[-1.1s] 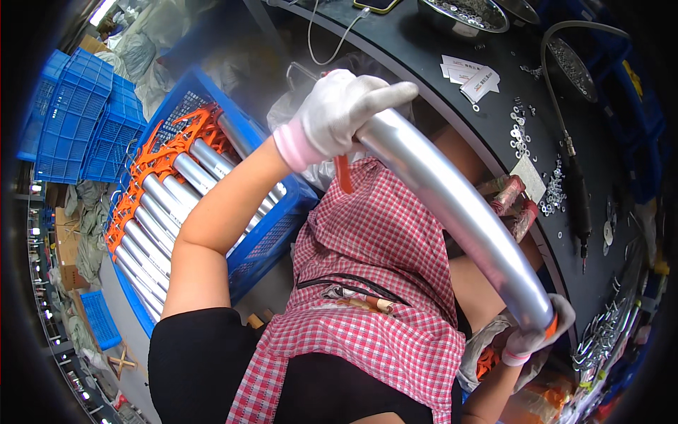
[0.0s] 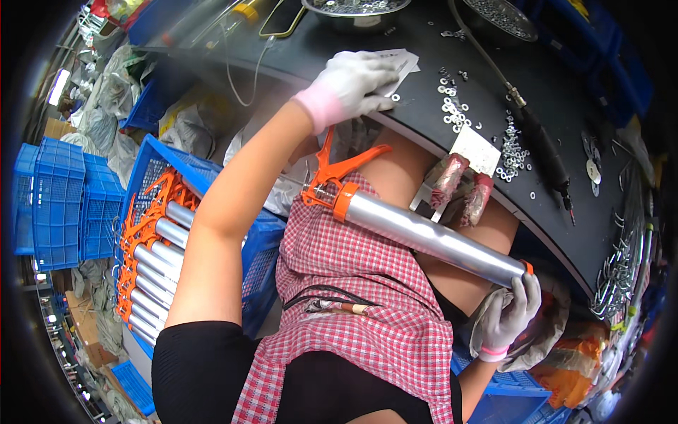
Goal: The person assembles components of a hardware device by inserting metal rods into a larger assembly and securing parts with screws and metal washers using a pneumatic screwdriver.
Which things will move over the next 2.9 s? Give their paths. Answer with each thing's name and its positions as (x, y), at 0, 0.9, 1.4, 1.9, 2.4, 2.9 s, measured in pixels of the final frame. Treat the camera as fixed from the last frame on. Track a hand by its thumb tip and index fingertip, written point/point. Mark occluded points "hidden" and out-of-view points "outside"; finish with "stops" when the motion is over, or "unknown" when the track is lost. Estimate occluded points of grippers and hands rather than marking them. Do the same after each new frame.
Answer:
silver caulking gun with orange handle: (408, 228) (423, 228) stops
white barcode sticker label: (396, 68) (460, 268) (441, 254) (436, 255) (437, 254) (437, 261)
left hand: (386, 108)/(394, 76) (415, 241)/(426, 241) (422, 251)/(437, 242) (418, 253)/(427, 247) (414, 252)/(430, 246) (412, 235)/(426, 226)
right hand: (503, 297)/(515, 279) (535, 258)/(502, 210) (428, 263)/(445, 235) (426, 260)/(447, 243) (434, 263)/(450, 253) (436, 282)/(448, 277)

